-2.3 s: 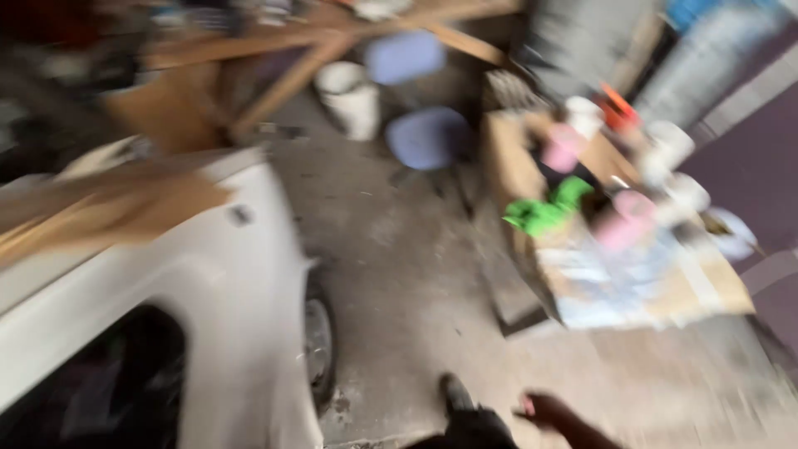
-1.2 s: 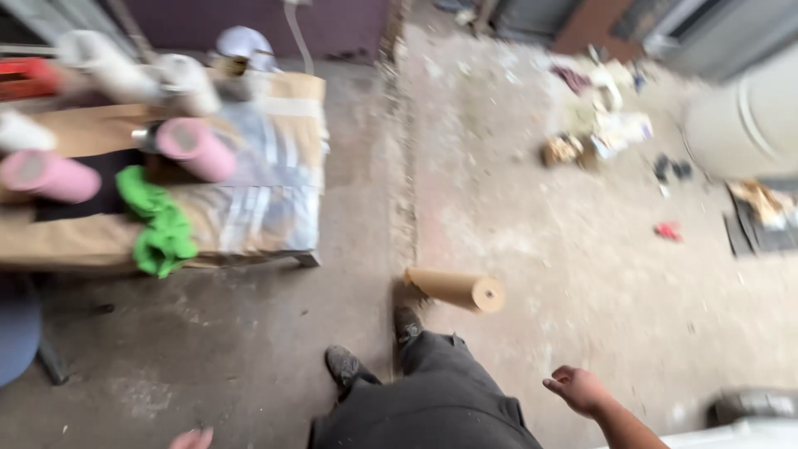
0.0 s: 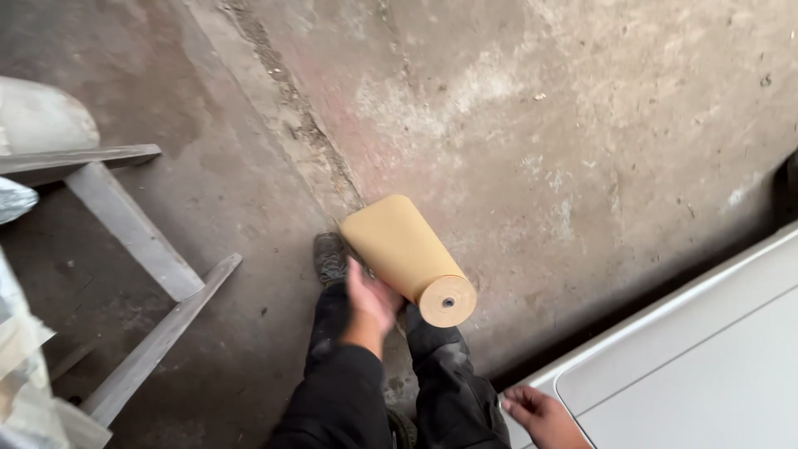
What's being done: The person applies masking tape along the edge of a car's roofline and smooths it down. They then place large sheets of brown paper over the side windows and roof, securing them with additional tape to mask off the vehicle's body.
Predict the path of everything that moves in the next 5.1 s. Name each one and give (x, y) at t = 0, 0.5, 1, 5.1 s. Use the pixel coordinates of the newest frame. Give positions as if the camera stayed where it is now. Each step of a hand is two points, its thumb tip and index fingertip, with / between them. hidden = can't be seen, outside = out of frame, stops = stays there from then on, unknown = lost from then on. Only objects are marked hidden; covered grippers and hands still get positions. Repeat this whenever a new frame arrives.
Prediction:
roll of brown masking paper: (415, 263) (470, 247) (501, 228) hidden
torn sheet of brown paper: hidden hidden (550, 238) outside
left hand: (352, 258)/(381, 263) (514, 257)/(502, 240) (484, 260)/(465, 258) unknown
right hand: (506, 405)/(506, 398) (520, 290)/(506, 258) (639, 273)/(629, 262) outside

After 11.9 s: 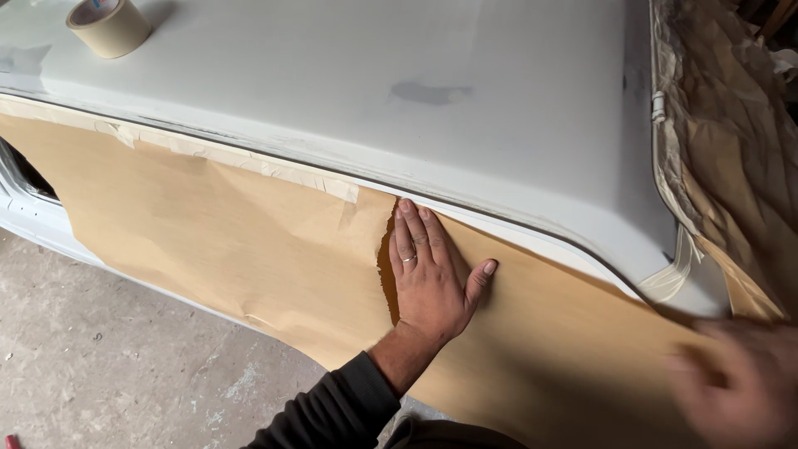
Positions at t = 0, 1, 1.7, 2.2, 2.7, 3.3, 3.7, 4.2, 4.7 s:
torn sheet of brown paper: (561, 355) (538, 337) (524, 329) (514, 333) (500, 315) (508, 321) (523, 321) (531, 343) (545, 348)
left hand: (492, 262)/(421, 211) (472, 296)/(417, 234) (352, 257)/(338, 241) (353, 252)/(352, 225) (373, 237)/(389, 209) (382, 267)/(398, 224) (379, 270)/(391, 229) (384, 263)/(395, 227) (389, 264)/(399, 227)

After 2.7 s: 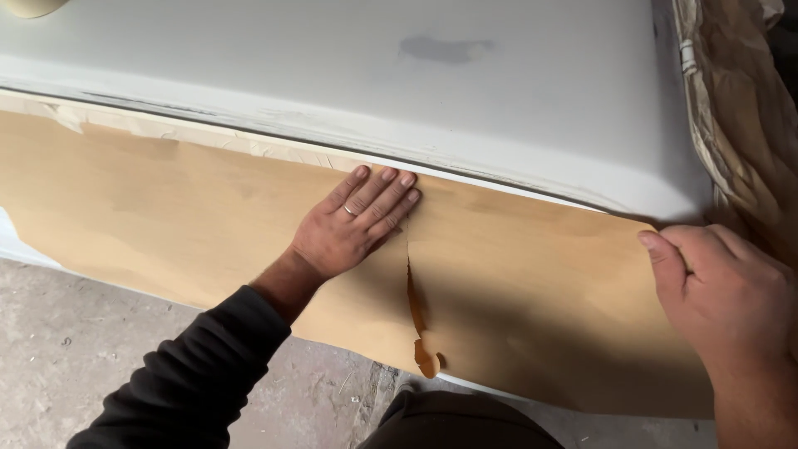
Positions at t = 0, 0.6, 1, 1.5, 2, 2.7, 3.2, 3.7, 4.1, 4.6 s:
torn sheet of brown paper: (555, 299) (558, 303) (561, 298) (546, 312) (565, 317) (576, 304) (592, 311) (593, 312) (607, 321) (599, 314)
left hand: (396, 220)/(417, 187) (401, 251)/(422, 203) (396, 254)/(412, 208) (398, 245)/(413, 206) (407, 246)/(421, 205) (398, 248)/(415, 212) (395, 253)/(406, 212) (438, 234)/(487, 226) (473, 248)/(525, 236) (470, 245)/(518, 229)
right hand: (646, 238)/(667, 250) (650, 238)/(674, 248) (588, 320)/(613, 317) (430, 399)/(425, 369) (413, 389)/(407, 368) (654, 269)/(698, 245) (640, 254)/(679, 245) (641, 263)/(683, 252) (640, 264)/(677, 265) (631, 261)/(672, 253)

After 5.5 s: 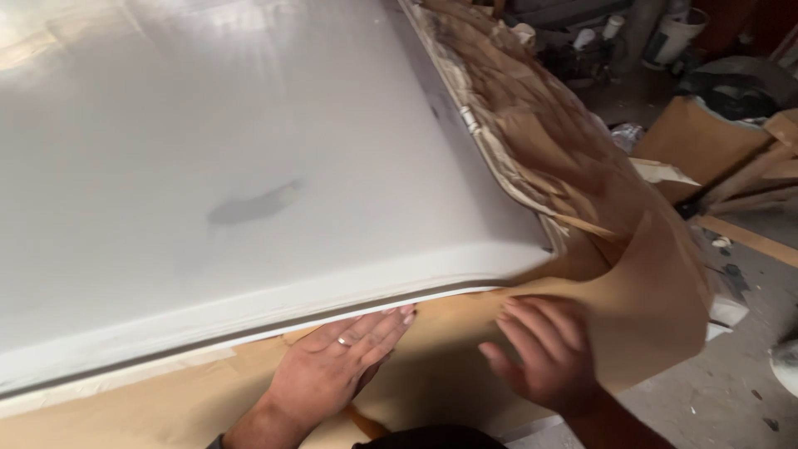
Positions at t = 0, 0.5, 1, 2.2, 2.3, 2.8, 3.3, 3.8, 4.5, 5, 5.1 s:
torn sheet of brown paper: (499, 368) (518, 356) (509, 364) (535, 364) (543, 366) (540, 369) (523, 374) (545, 367) (542, 388) (542, 366) (542, 367)
left hand: (383, 347)/(409, 315) (385, 342)/(404, 310) (391, 348)/(403, 315) (448, 335)/(462, 296) (453, 336)/(471, 294) (458, 330)/(476, 295) (458, 334)/(471, 293) (467, 329)/(483, 286) (463, 330)/(469, 286) (467, 330)/(485, 291) (468, 332)/(486, 291)
right hand: (490, 341)/(509, 313) (572, 297)/(594, 287) (577, 304)/(589, 294) (593, 309)/(611, 296) (612, 325)/(633, 310) (643, 353)/(661, 345) (623, 428)/(625, 410) (599, 329)/(614, 288) (505, 304)/(492, 288) (574, 301)/(582, 291) (591, 304)/(607, 280)

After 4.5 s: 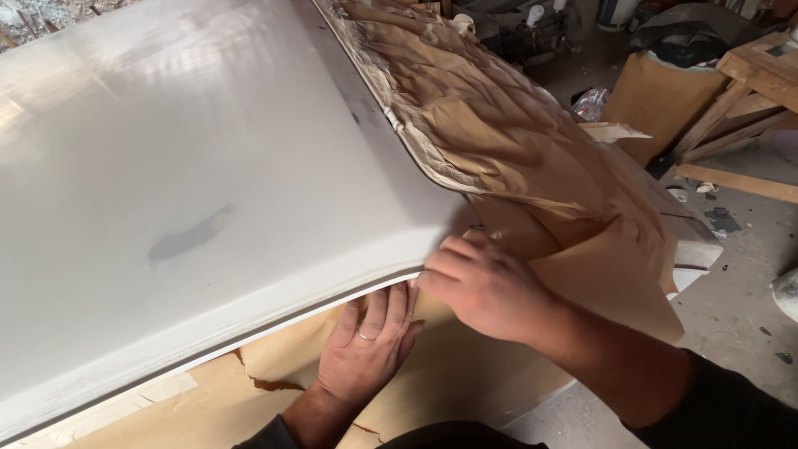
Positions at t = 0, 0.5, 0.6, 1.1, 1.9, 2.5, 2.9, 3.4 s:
torn sheet of brown paper: (486, 364) (489, 343) (488, 344) (490, 349) (477, 360) (474, 353) (470, 358) (469, 361)
left hand: (416, 322)/(408, 280) (418, 322)/(420, 281) (419, 323)/(421, 282) (418, 318)/(421, 284) (417, 323)/(419, 281) (405, 325)/(411, 286) stops
right hand: (437, 290)/(422, 277) (512, 275)/(519, 265) (529, 275)/(540, 250) (643, 350)/(653, 336) (479, 312)/(477, 280) (509, 301)/(489, 276) (501, 292)/(503, 277) (488, 305)/(487, 271)

